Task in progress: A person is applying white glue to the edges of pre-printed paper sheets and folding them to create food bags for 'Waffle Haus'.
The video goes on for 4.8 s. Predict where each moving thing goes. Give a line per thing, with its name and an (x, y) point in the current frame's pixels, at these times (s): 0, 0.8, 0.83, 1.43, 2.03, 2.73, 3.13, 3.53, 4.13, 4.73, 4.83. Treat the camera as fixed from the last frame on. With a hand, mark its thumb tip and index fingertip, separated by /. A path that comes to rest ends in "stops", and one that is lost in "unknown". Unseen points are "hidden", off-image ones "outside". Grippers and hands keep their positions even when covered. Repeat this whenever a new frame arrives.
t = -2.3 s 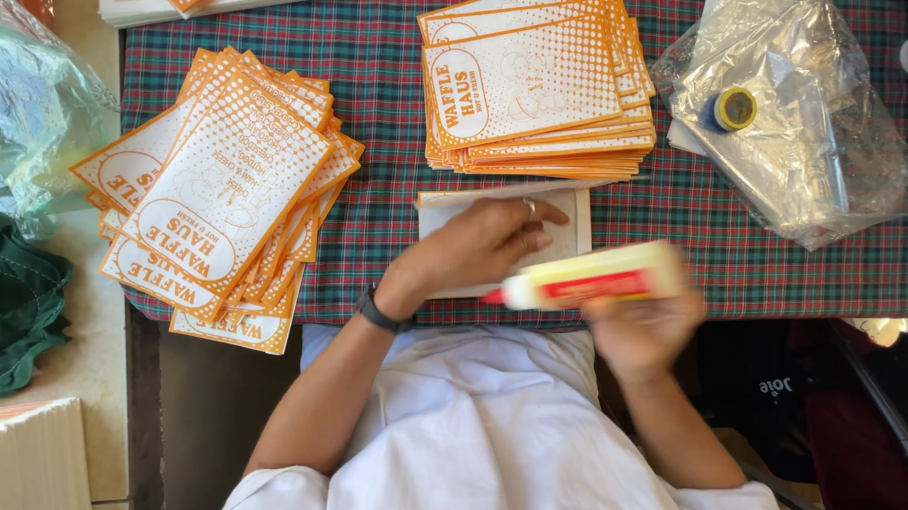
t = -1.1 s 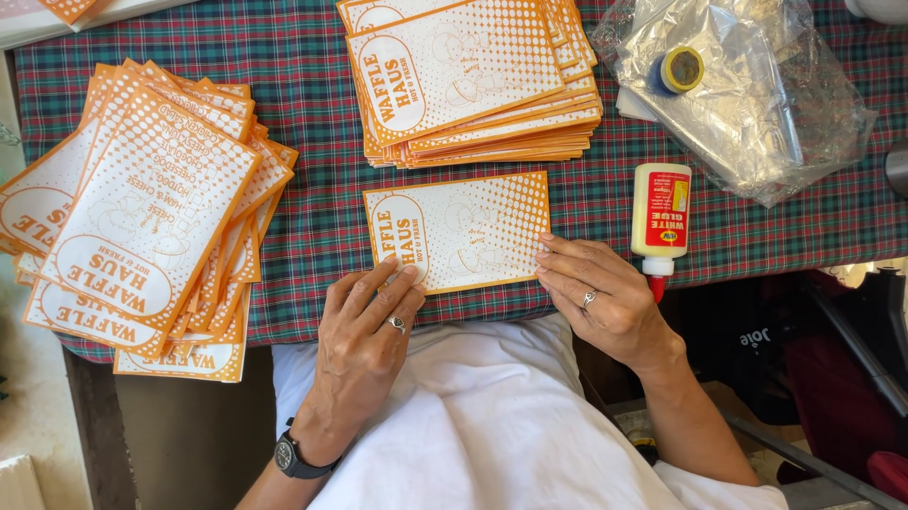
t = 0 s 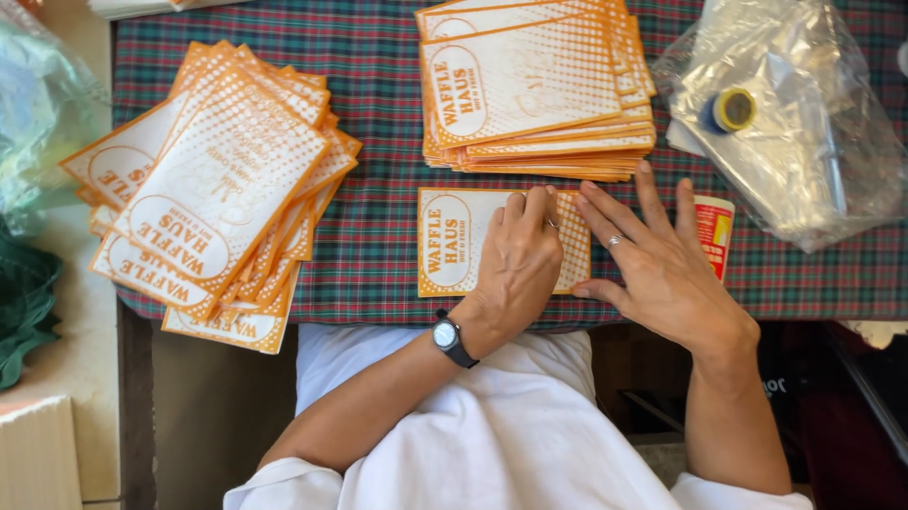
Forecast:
white glue bottle: (714, 234) (714, 234) (714, 234) (714, 234) (714, 234) (714, 234) (714, 234) (729, 235) (772, 202) (711, 228) (708, 237)
orange and white Waffle Haus paper bag: (497, 241) (507, 241) (510, 245) (267, 149) (247, 163) stops
orange and white Waffle Haus paper bag: (521, 78) (521, 78) (521, 78) (518, 243) (513, 233) (512, 228) (530, 222) (514, 220) (537, 217) (519, 219) (522, 218)
left hand: (545, 230)/(550, 198) (522, 310)/(526, 250) (514, 312)/(538, 265) (233, 159)/(199, 87) (528, 260)/(527, 260) (532, 255)/(530, 262) (535, 263)/(559, 243) (573, 273)/(559, 207) (563, 256)/(578, 222) (576, 269)/(577, 190) (579, 273)/(578, 190)
right hand: (581, 292)/(578, 199) (596, 151)/(595, 115) (595, 141)/(578, 91) (567, 291)/(545, 271) (620, 262)/(613, 231) (599, 263)/(577, 252) (685, 233)/(669, 215) (710, 237)/(724, 214) (769, 215)/(777, 184) (684, 241)/(719, 226) (683, 250)/(723, 229)

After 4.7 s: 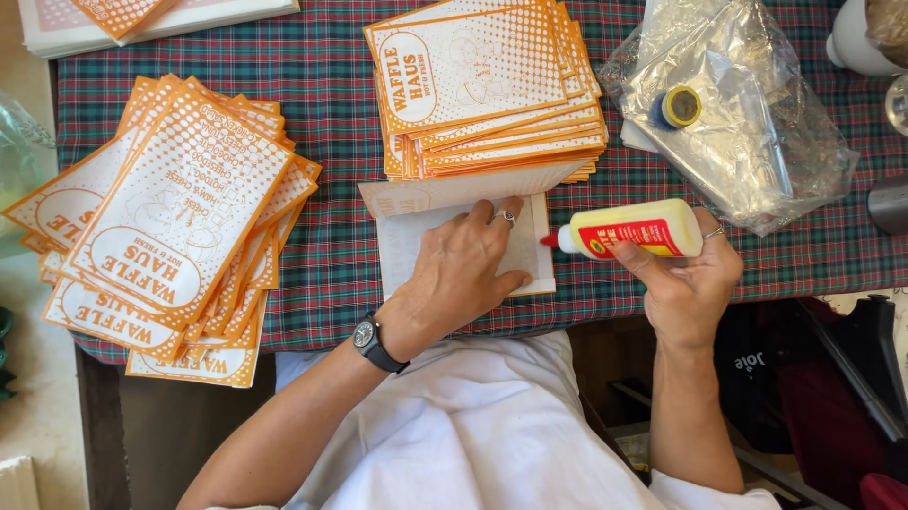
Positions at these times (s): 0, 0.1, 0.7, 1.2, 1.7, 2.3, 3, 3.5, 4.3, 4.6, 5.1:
white glue bottle: (631, 231) (631, 239) (631, 226) (656, 270) (679, 281) (568, 286) (629, 198) (650, 213) stops
orange and white Waffle Haus paper bag: (463, 234) (464, 233) (466, 231) (465, 232) (466, 219) (461, 208) (467, 192) (462, 188) (463, 234) (458, 242) (462, 244)
left hand: (524, 277)/(516, 200) (526, 280)/(516, 201) (521, 280)/(513, 198) (526, 280)/(520, 196) (520, 274)/(516, 195) (510, 236)/(509, 202) (507, 245)/(502, 226) (491, 246)/(493, 236) (474, 324)/(477, 322) (412, 304)/(424, 299) (412, 294)/(428, 280)
right hand: (619, 241)/(650, 225) (620, 250)/(654, 227) (624, 239)/(654, 217) (644, 286)/(678, 259) (674, 291)/(712, 273) (562, 300)/(593, 277) (640, 194)/(684, 157) (549, 198)/(546, 151) (617, 204)/(544, 202) (544, 297)/(545, 288) (536, 290)/(526, 291)

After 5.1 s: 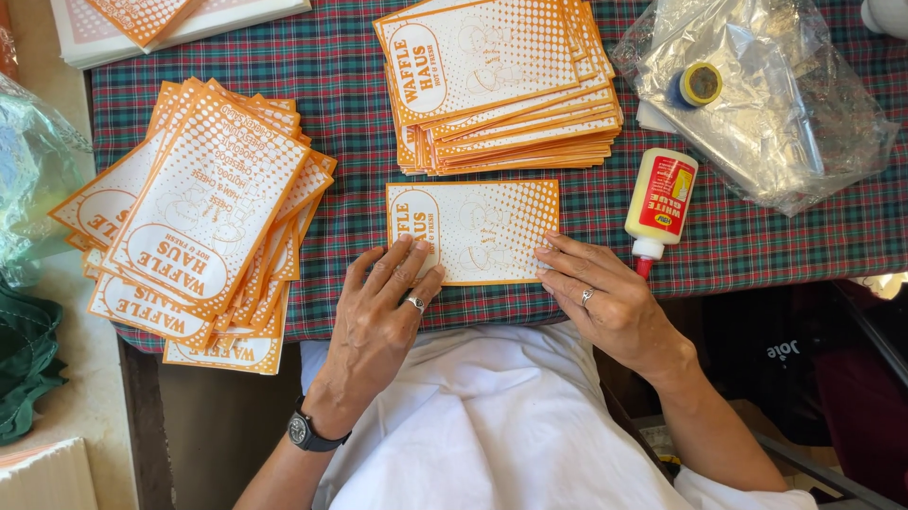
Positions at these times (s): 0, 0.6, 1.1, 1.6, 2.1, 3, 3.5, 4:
orange and white Waffle Haus paper bag: (474, 232) (476, 229) (498, 270) (493, 249) (458, 247) (462, 245) (456, 247) (456, 253)
left hand: (426, 284)/(442, 269) (435, 278)/(445, 263) (446, 288)/(452, 265) (425, 280)/(429, 275) (475, 330)/(498, 303) (481, 325)/(497, 292) (484, 269)/(498, 241) (405, 228)/(388, 194)
right hand: (550, 278)/(540, 279) (552, 279)/(540, 275) (589, 280)/(598, 268) (619, 292)/(598, 286) (519, 310)/(516, 293) (554, 205)/(540, 179) (507, 277)/(510, 212) (502, 284)/(508, 216)

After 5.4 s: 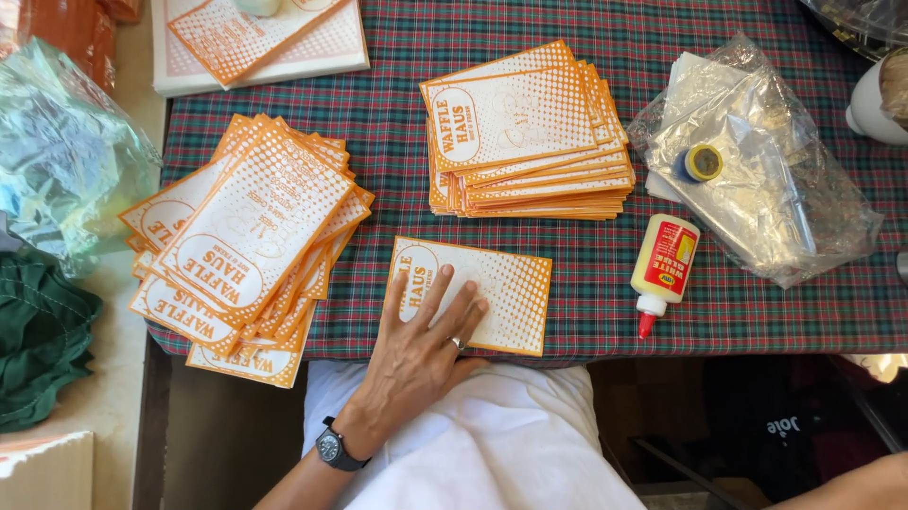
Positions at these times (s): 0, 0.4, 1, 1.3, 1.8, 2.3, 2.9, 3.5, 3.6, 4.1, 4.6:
white glue bottle: (664, 265) (664, 265) (664, 265) (664, 265) (664, 265) (664, 265) (660, 241) (644, 223) (646, 244) (694, 305) (605, 309)
orange and white Waffle Haus paper bag: (470, 296) (294, 268) (237, 242) (250, 233) stops
orange and white Waffle Haus paper bag: (511, 118) (511, 118) (507, 162) (500, 267) (509, 262) (505, 266) (497, 247) (495, 249) (495, 246) (496, 252) (496, 242)
left hand: (490, 360)/(484, 305) (176, 304)/(198, 325) (343, 263)/(318, 236) (500, 315)/(494, 280) (499, 282)/(498, 277) (531, 279)/(539, 266) (553, 316)/(543, 228) (549, 335)/(540, 223) (548, 338)/(540, 222) (548, 316)/(543, 228) (530, 288)/(517, 264)

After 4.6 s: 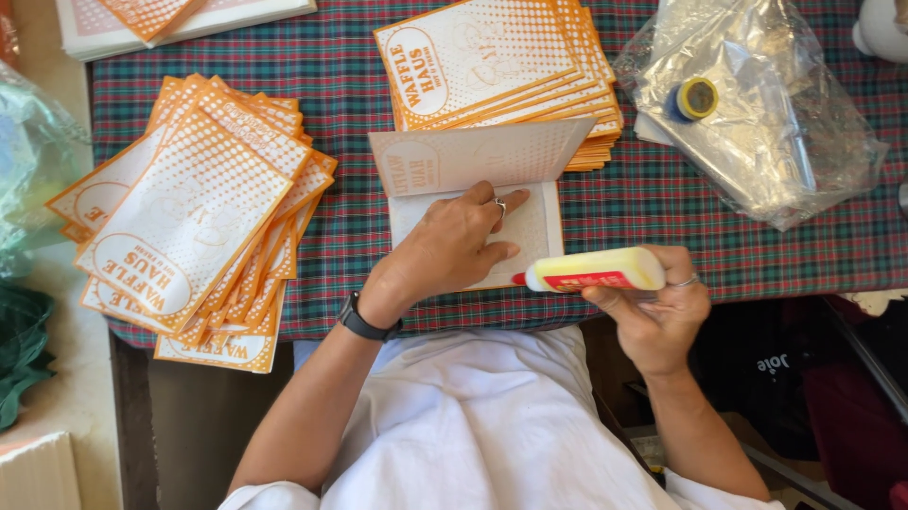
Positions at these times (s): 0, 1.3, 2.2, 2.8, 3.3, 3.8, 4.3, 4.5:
white glue bottle: (594, 272) (665, 221) stops
orange and white Waffle Haus paper bag: (475, 205) (480, 233) (480, 231) (487, 239) (519, 326) (458, 241) stops
left hand: (515, 253)/(499, 227) (440, 300)/(447, 288) (436, 280)/(448, 260) (441, 281)/(445, 265) (433, 306)/(436, 286) (458, 304)/(476, 282) (497, 298)/(491, 293) (508, 301)/(498, 295)
right hand: (592, 286)/(633, 262) (576, 271)/(569, 272) (553, 277)/(537, 270) (573, 266)/(559, 260) (607, 270)/(610, 261) (524, 304)/(524, 297) (575, 224)/(560, 197) (530, 252)/(530, 206)

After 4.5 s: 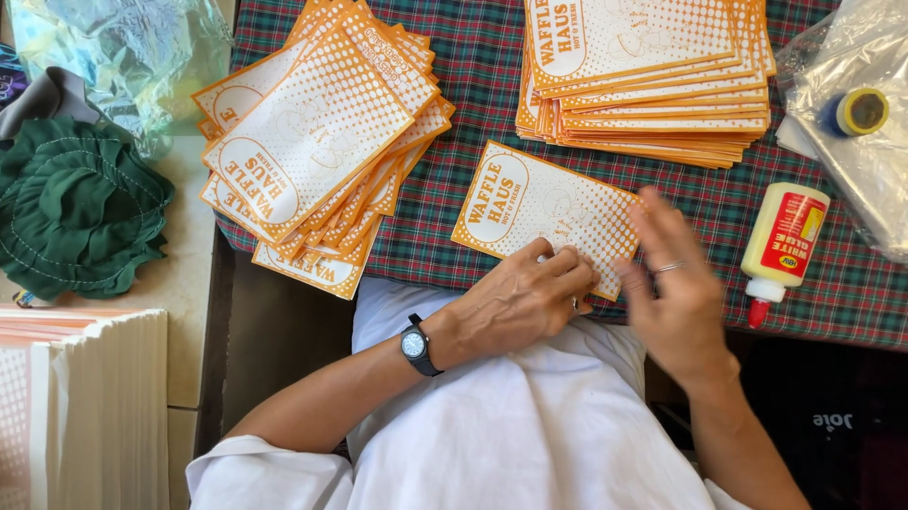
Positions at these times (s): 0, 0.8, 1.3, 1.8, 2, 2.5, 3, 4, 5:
white glue bottle: (783, 241) (783, 241) (783, 241) (783, 241) (783, 241) (783, 241) (783, 241) (747, 218) (753, 308)
orange and white Waffle Haus paper bag: (550, 220) (556, 226) (516, 264) (274, 116) stops
orange and white Waffle Haus paper bag: (633, 31) (633, 31) (614, 46) (581, 247) (586, 241) (595, 229) (583, 235) (572, 195) (570, 196)
left hand: (591, 296)/(579, 288) (468, 179)/(484, 140) (498, 298)/(548, 261) (446, 192)/(402, 141) (574, 306)/(573, 267) (549, 249)/(556, 251) (585, 268)/(603, 262) (611, 317)/(618, 196) (610, 294)/(617, 196)
right hand: (627, 250)/(640, 202) (617, 263)/(637, 203) (671, 141)/(649, 55) (607, 306)/(625, 254) (675, 280)/(678, 240) (690, 285)/(665, 290) (742, 257)/(810, 213) (734, 232)/(781, 219) (742, 325)/(785, 307)

